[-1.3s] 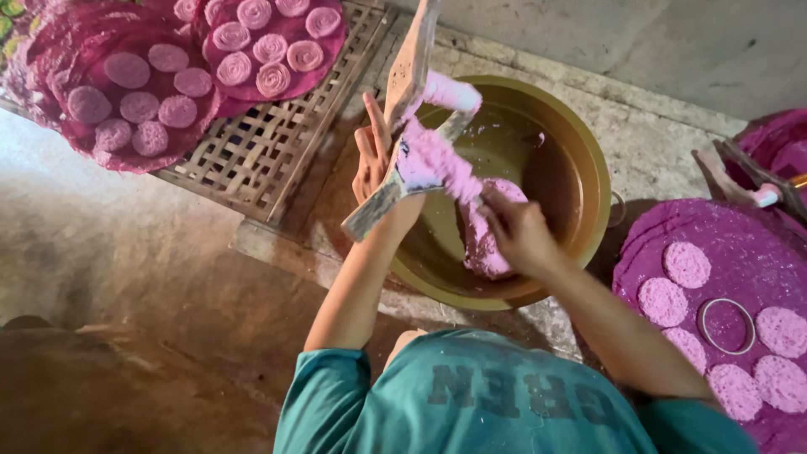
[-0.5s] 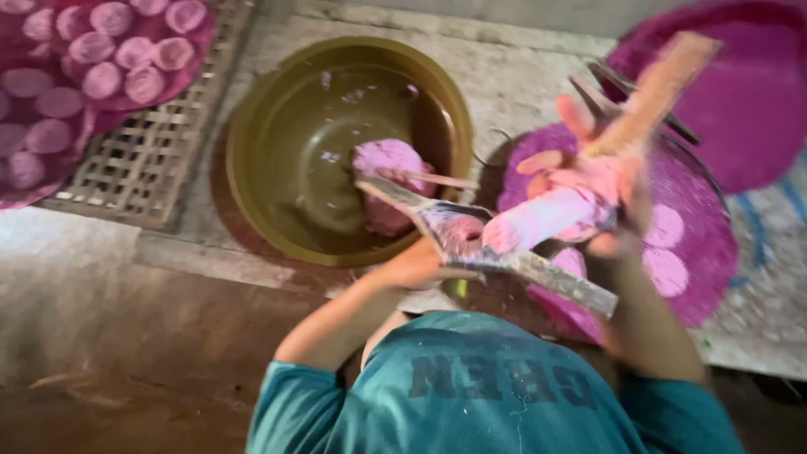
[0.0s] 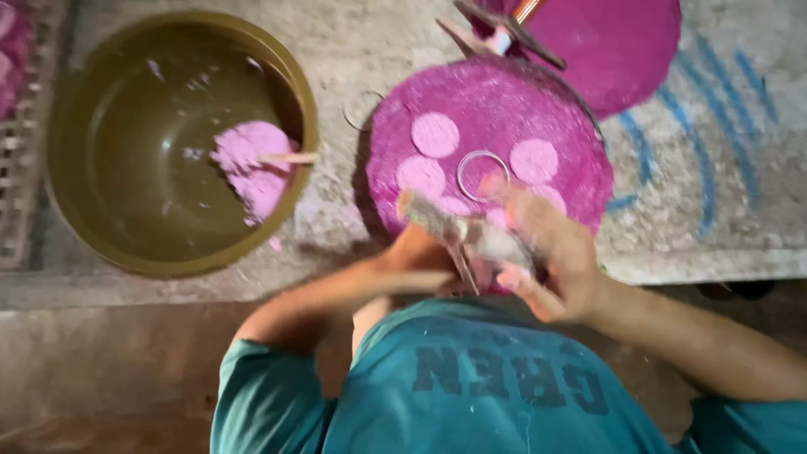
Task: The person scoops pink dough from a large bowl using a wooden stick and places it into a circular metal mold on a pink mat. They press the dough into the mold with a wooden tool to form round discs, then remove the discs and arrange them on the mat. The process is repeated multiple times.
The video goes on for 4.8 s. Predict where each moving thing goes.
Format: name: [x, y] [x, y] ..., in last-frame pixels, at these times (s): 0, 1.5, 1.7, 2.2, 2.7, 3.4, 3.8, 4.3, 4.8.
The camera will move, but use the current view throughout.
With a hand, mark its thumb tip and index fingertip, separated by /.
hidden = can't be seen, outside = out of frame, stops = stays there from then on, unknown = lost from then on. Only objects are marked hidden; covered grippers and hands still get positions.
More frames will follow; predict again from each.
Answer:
wooden dough press with brass barrel: [489, 246] [476, 163] [481, 172] [472, 155] [483, 155] [606, 171] [645, 198] [524, 144] [496, 126]
thin ring mold: [483, 177] [483, 177] [483, 177] [483, 177] [483, 177] [467, 168] [482, 126] [478, 135] [474, 145]
left hand: [493, 273]/[502, 241] [385, 85]/[402, 91] [395, 100]/[415, 106] [383, 68]/[409, 80] [402, 67]/[422, 80] [465, 209]/[462, 140] [480, 165]/[474, 92] [477, 43]/[500, 56] [432, 59]/[441, 77]
right hand: [503, 278]/[515, 198] [523, 187]/[518, 234] [523, 190]/[529, 240] [508, 179]/[506, 216] [520, 177]/[526, 222] [634, 223]/[582, 197] [664, 256]/[604, 231] [564, 167]/[541, 211] [530, 136]/[540, 182]

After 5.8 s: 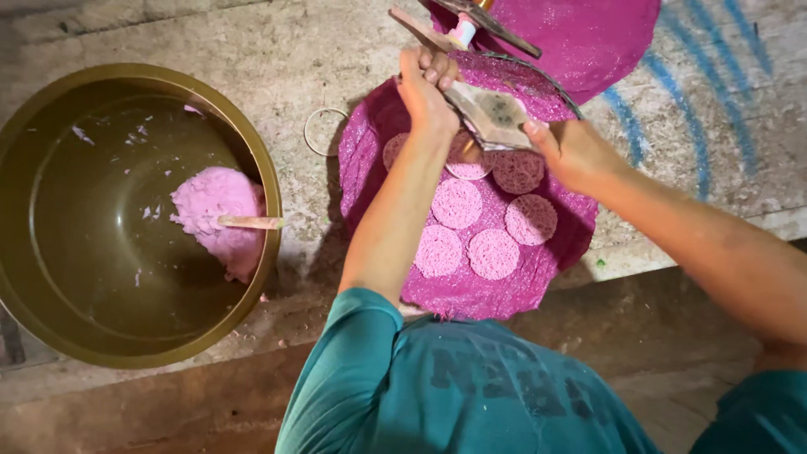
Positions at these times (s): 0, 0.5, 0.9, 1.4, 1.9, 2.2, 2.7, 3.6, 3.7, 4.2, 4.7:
wooden dough press with brass barrel: [492, 116] [529, 112] [639, 155] [673, 185] [700, 175] [605, 206] outside [63, 304] [63, 298] [30, 337] outside
wooden stick: [246, 222] [246, 222] [246, 222] [246, 222] [246, 222] [246, 222] [246, 222] [246, 222] [217, 201] [84, 172] [71, 185]
thin ring mold: [468, 155] [468, 155] [473, 152] [474, 149] [446, 94] [425, 77] stops
left hand: [417, 42]/[423, 65] [454, 145]/[438, 117] [453, 169]/[470, 143] [460, 162]/[478, 133] [466, 120]/[419, 46] [542, 243]/[566, 171] [421, 421]/[440, 376] [104, 345]/[102, 315] [104, 338]/[92, 311] [63, 372]/[40, 337] outside
right hand: [524, 120]/[544, 152] [580, 155]/[550, 169] [669, 223]/[607, 217] [691, 248]/[632, 236] [706, 240]/[649, 224] [651, 266]/[638, 240] outside/[489, 408] [194, 215]/[151, 160] [231, 204]/[218, 186] [138, 176]/[99, 139] [129, 199]/[79, 171]

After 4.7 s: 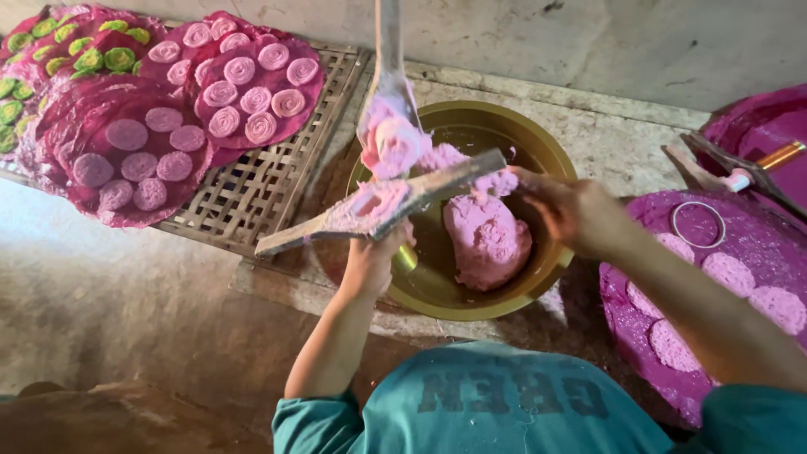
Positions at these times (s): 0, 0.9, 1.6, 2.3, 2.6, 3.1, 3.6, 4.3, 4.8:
wooden dough press with brass barrel: [381, 189] [408, 144] [402, 143] [441, 226] [415, 192] [420, 188] [448, 234] [422, 220] [383, 191]
wooden stick: [498, 180] [501, 187] [487, 195] [493, 250] [470, 223] [474, 244] [513, 241] [484, 239] [450, 243]
left hand: [406, 230]/[401, 202] [429, 192]/[427, 179] [424, 181]/[409, 149] [451, 251]/[439, 209] [431, 212]/[399, 175] [430, 200]/[412, 167] [460, 251]/[452, 207] [437, 237]/[428, 204] [408, 209]/[383, 170]
right hand: [533, 207]/[517, 176] [519, 210]/[512, 185] [504, 214]/[499, 195] [533, 258]/[515, 239] [487, 252]/[475, 226] [482, 262]/[479, 252] [474, 253]/[471, 240] [516, 254]/[513, 247] [476, 262]/[470, 246]

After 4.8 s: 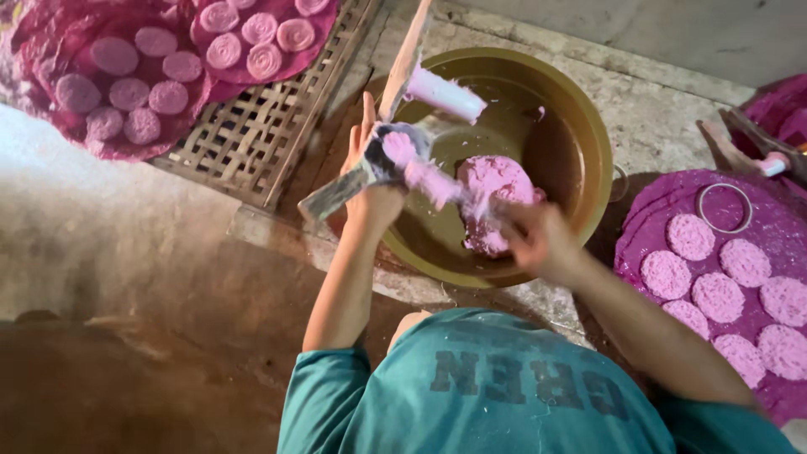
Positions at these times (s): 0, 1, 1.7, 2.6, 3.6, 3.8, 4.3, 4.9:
wooden dough press with brass barrel: [395, 136] [707, 329] [771, 340] outside [746, 287] [717, 265] [704, 261] [704, 261]
wooden stick: [464, 199] [536, 222] stops
thin ring mold: [724, 208] [724, 208] [724, 208] [634, 257] [638, 264] stops
left hand: [421, 159]/[397, 112] [629, 350]/[653, 309] [693, 285]/[743, 264] [597, 295]/[614, 228] [692, 194]/[733, 185] [647, 165]/[675, 166] [630, 168]/[656, 175] [644, 164]/[675, 174]
right hand: [490, 222]/[486, 204] outside outside/[763, 376] [804, 410]/[777, 350] [799, 333]/[710, 335] [765, 303]/[702, 334] [747, 292]/[708, 325] [742, 290]/[703, 326]

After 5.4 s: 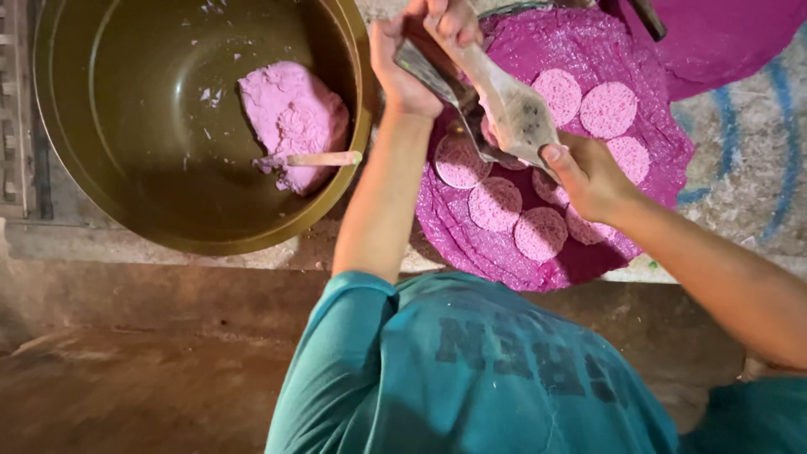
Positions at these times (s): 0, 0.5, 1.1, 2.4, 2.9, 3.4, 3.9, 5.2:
wooden dough press with brass barrel: [507, 124] [683, 146] [722, 184] [539, 55] [542, 52] [567, 33] [712, 42] outside
thin ring mold: [463, 160] [463, 156] [497, 78] [497, 97] [497, 97] [497, 97] [502, 103] hidden
round pink mat: [555, 149] [555, 149] [555, 149] [555, 149] [555, 149] [555, 149] [555, 149] [575, 154]
left hand: [403, 18]/[429, 17] [456, 193]/[453, 105] [490, 116]/[502, 10] outside outside outside [498, 139]/[531, 51] [465, 96]/[460, 89]
right hand: [557, 146]/[536, 152] [703, 223]/[657, 158] [729, 254]/[687, 190] [582, 73]/[575, 96] [581, 70]/[584, 106] [610, 70]/[594, 87] [702, 80]/[736, 83] [714, 117]/[721, 119]

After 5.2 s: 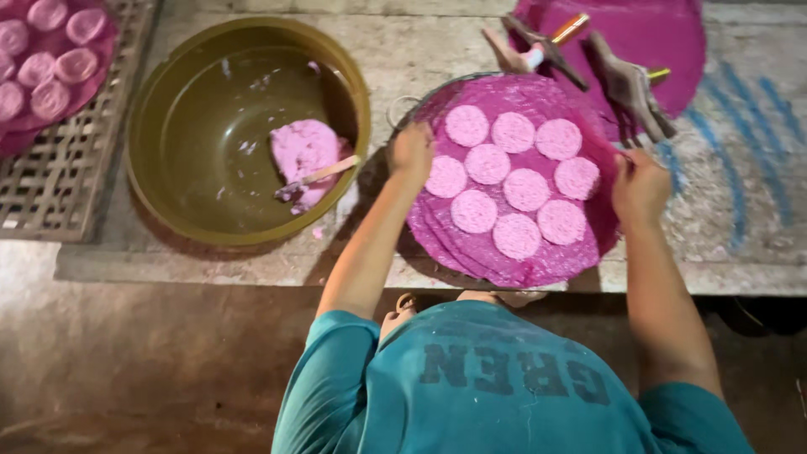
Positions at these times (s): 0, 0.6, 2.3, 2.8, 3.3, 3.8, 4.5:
wooden dough press with brass barrel: [628, 86] [628, 86] hidden [601, 135] [525, 322] [254, 250] [165, 243]
wooden stick: [322, 174] [322, 174] [322, 174] [322, 174] [322, 174] [322, 174] [285, 197]
thin ring mold: hidden hidden [373, 233] [495, 218] [495, 215] [495, 215] hidden
round pink mat: [517, 179] [607, 153] hidden hidden hidden hidden hidden
left hand: [434, 143]/[430, 138] [544, 86]/[539, 82] [360, 241]/[347, 240] [496, 215]/[479, 170] [495, 326]/[506, 290] [252, 277]/[267, 254] [199, 255]/[194, 245]
right hand: [615, 151]/[621, 153] [752, 114]/[746, 119] [660, 116]/[682, 102] [620, 202]/[617, 176] [588, 298]/[541, 257] [396, 169]/[395, 171] [293, 257]/[301, 234]

